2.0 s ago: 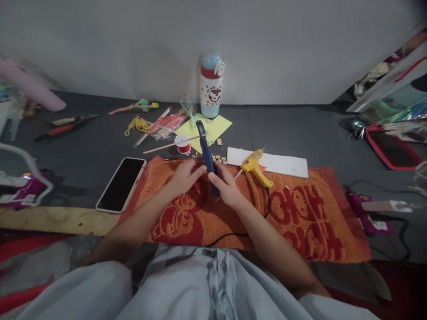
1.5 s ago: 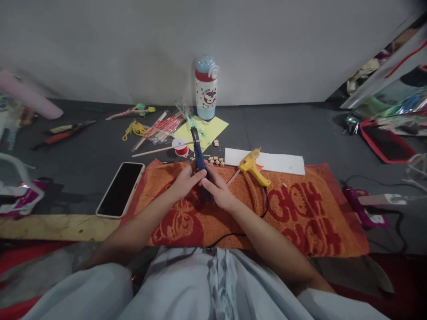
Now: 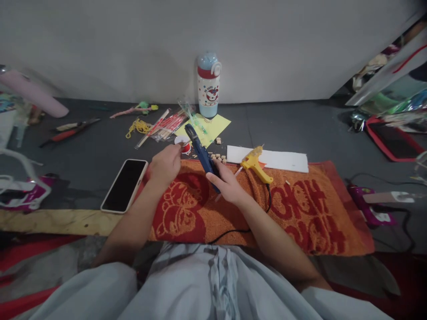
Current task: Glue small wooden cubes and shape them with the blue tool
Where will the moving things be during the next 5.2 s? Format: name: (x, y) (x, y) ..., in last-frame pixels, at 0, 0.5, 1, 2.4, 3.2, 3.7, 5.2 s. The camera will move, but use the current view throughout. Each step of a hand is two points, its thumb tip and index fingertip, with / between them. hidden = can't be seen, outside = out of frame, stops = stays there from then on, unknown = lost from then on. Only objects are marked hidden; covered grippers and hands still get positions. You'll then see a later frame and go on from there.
left hand: (179, 151)/(184, 148) (185, 152)/(189, 156) (186, 151)/(189, 156) (177, 154)/(185, 150) (178, 155)/(182, 158) (179, 155)/(185, 153) (183, 153)/(185, 161)

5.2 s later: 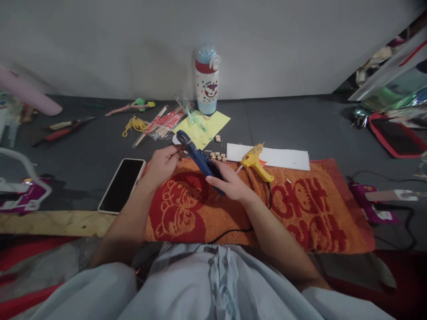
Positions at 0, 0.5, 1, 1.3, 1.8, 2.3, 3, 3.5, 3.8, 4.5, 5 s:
blue cutting pliers: (199, 159) (198, 161) (200, 158) (203, 154) (199, 155) (199, 155) (200, 155) (208, 153) (207, 154) (206, 155) (204, 155)
thin wooden stick: hidden hidden hidden (169, 147) (161, 148) (159, 149) (165, 148) (172, 138) (172, 139) (169, 142) (169, 143)
left hand: (181, 152)/(184, 160) (182, 153)/(184, 159) (181, 150)/(182, 148) (205, 164)/(203, 163) (208, 168)/(208, 160) (210, 169)/(207, 159) (209, 163)/(211, 161) (202, 160)/(198, 158) (204, 162)/(198, 162) (203, 160)/(194, 161) (198, 156)/(189, 159)
right hand: (205, 177)/(204, 162) (205, 180)/(203, 162) (205, 174)/(204, 161) (204, 171)/(201, 160) (203, 176)/(199, 157) (202, 174)/(197, 160) (202, 169)/(198, 160) (208, 165)/(205, 165) (207, 166)/(204, 163) (205, 168)/(203, 164) (204, 169)/(202, 163)

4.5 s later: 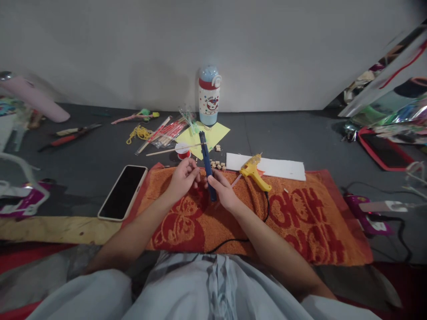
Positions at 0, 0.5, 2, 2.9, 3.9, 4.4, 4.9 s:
blue cutting pliers: (207, 164) (206, 164) (199, 166) stops
left hand: (204, 168)/(195, 169) (200, 165)/(191, 167) (178, 161)/(182, 161) (178, 161)/(187, 159) (176, 162)/(187, 155) (176, 163)/(182, 166) (177, 163)/(182, 168)
right hand: (206, 177)/(204, 172) (206, 177)/(203, 171) (204, 185)/(203, 169) (207, 188)/(203, 169) (207, 184)/(205, 169) stops

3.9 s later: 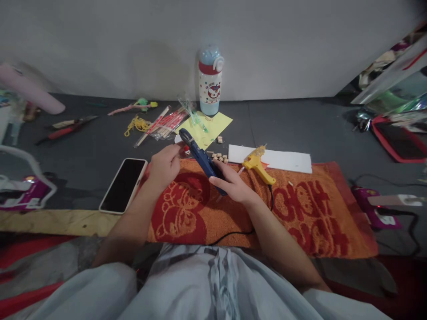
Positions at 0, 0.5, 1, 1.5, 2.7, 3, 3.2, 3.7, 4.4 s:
left hand: (175, 154)/(186, 147) (176, 156)/(181, 159) (177, 156)/(182, 161) (190, 156)/(187, 151) (209, 165)/(212, 162) (209, 164)/(212, 164) (209, 163)/(211, 161) (180, 149)/(179, 143) (183, 151)/(186, 153)

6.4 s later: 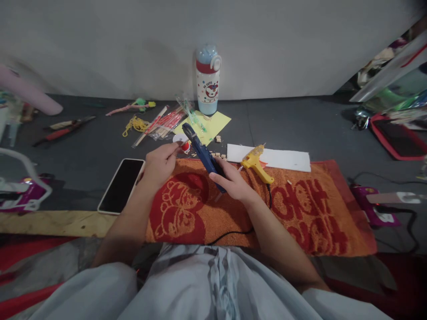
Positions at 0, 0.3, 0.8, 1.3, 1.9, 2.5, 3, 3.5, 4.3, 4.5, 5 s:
thin wooden stick: (180, 146) (180, 146) (180, 146) (180, 146) (180, 146) (181, 146) (180, 146) (181, 146) (166, 143) (162, 145) (160, 146)
left hand: (177, 150)/(183, 147) (174, 152)/(182, 146) (174, 152)/(182, 147) (176, 151)/(183, 145) (176, 151)/(182, 147) (178, 151)/(183, 150) (178, 151)/(184, 149) (177, 151)/(183, 147) (207, 164)/(207, 165) (210, 165)/(210, 158) (208, 165)/(205, 158)
right hand: (209, 174)/(208, 158) (208, 174)/(207, 159) (209, 175)/(206, 159) (209, 174)/(207, 159) (209, 174)/(207, 159) (209, 174)/(206, 161) (209, 173)/(207, 160) (209, 171)/(205, 162) (204, 169)/(200, 163) (201, 170)/(197, 161) (201, 172)/(196, 164)

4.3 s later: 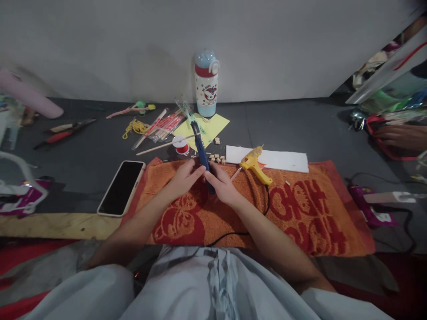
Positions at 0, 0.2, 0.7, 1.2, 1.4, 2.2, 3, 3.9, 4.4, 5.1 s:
thin wooden stick: (165, 145) (162, 147) (159, 148) (163, 144) (163, 145) (182, 148) (180, 149) stops
left hand: (206, 165)/(206, 167) (209, 166)/(209, 160) (207, 167)/(204, 160) (205, 163)/(203, 164) (187, 154)/(184, 153) (176, 156)/(181, 154) (176, 151)/(182, 149) (183, 152)/(188, 154) (179, 150)/(184, 146) (178, 152)/(183, 146)
right hand: (203, 170)/(199, 164) (200, 171)/(196, 163) (200, 173)/(195, 165) (203, 170)/(198, 166) (202, 171)/(198, 170) (198, 175)/(196, 167) (207, 177)/(201, 166) (206, 179)/(209, 159) (207, 175)/(206, 161) (207, 175)/(206, 162)

